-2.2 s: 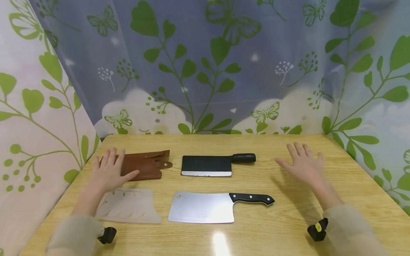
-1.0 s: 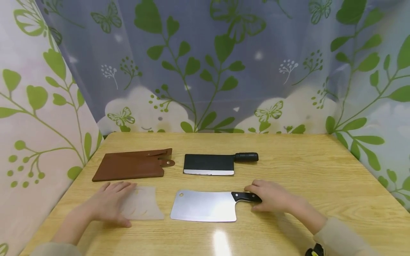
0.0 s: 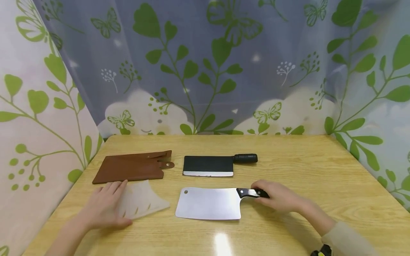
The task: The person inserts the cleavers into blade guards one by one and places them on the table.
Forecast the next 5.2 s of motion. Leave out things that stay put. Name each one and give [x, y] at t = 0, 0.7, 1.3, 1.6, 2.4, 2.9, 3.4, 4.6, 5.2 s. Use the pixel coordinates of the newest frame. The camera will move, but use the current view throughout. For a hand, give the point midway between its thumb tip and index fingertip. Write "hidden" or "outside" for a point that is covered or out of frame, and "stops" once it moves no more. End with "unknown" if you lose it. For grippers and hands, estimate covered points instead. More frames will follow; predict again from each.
silver cleaver with black handle: [221, 203] [231, 177] [229, 173] [229, 173] [229, 175] [229, 174] [230, 173] [235, 194] [235, 200]
translucent plastic blade guard: [133, 201] [155, 190] [165, 188] [166, 188] [166, 190] [166, 187] [169, 187] [170, 191] [172, 197]
left hand: [135, 196] [156, 188] [166, 185] [166, 185] [167, 186] [167, 185] [170, 184] [172, 188] [174, 192]
right hand: [251, 191] [263, 177] [262, 175] [261, 175] [261, 177] [261, 176] [258, 176] [263, 185] [262, 187]

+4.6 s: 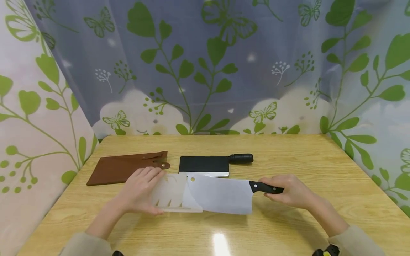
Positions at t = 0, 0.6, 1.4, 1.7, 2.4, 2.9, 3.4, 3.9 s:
silver cleaver with black handle: [230, 194] [230, 200] [232, 203] [230, 205] [219, 208] [207, 203] [207, 199] [205, 197]
translucent plastic blade guard: [165, 192] [167, 198] [169, 197] [166, 200] [179, 206] [187, 201] [187, 199] [193, 196]
left hand: [167, 188] [169, 193] [173, 192] [170, 195] [183, 200] [189, 195] [191, 193] [196, 192]
right hand: [258, 185] [257, 187] [260, 192] [258, 194] [246, 198] [235, 196] [235, 194] [232, 193]

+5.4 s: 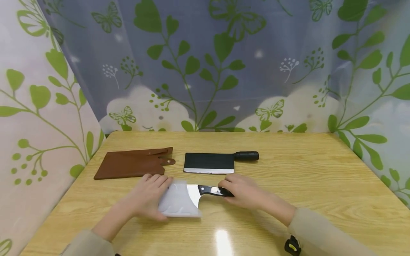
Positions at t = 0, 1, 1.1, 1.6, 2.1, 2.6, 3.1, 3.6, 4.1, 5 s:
silver cleaver with black handle: [179, 198] [173, 201] stops
translucent plastic blade guard: [167, 199] [161, 202] stops
black cleaver: [218, 162] [218, 162] [218, 162] [218, 162] [218, 162] [217, 162] [217, 164] [222, 166] [236, 165] [250, 176]
brown leather sheath: [133, 164] [133, 164] [133, 164] [133, 164] [136, 163] [135, 163] [133, 166] [131, 168] [134, 163] [174, 176]
left hand: [173, 194] [170, 192] [168, 187] [150, 163] [145, 161] [146, 162] [145, 164] [143, 163] [147, 159] [182, 174]
right hand: [221, 190] [214, 191] [217, 188] [235, 162] [239, 153] [238, 154] [238, 158] [246, 165] [259, 163] [277, 172]

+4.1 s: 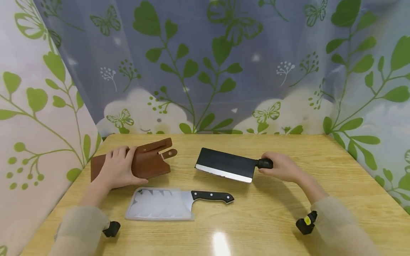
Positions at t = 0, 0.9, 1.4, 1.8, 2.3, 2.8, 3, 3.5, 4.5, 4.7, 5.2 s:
black cleaver: [234, 166] [249, 177] [251, 179] [246, 184] [237, 185] [238, 185] [242, 185] [243, 183] [241, 181] [241, 181] [242, 177]
brown leather sheath: [133, 165] [173, 178] [177, 178] [179, 179] [184, 180] [186, 180] [189, 181] [189, 181] [186, 179] [186, 179] [191, 180]
left hand: [146, 162] [181, 176] [184, 177] [188, 178] [194, 179] [195, 180] [197, 181] [197, 181] [194, 179] [194, 179] [199, 180]
right hand: [258, 164] [276, 173] [277, 173] [273, 175] [262, 176] [259, 176] [256, 176] [253, 173] [257, 174] [256, 174] [252, 174]

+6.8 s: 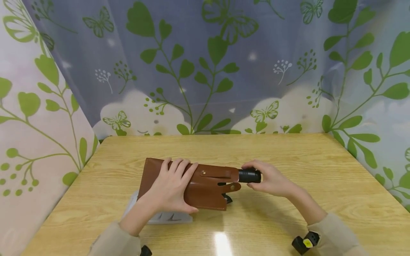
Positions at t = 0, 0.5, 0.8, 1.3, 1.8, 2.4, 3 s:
black cleaver: [244, 176] [240, 173] [240, 174] [242, 175] [236, 171] [220, 161] [211, 160]
brown leather sheath: [188, 185] [184, 184] [184, 185] [184, 184] [183, 183] [171, 173] [167, 171]
right hand: [243, 174] [243, 173] [243, 174] [240, 175] [232, 169] [217, 161] [209, 159]

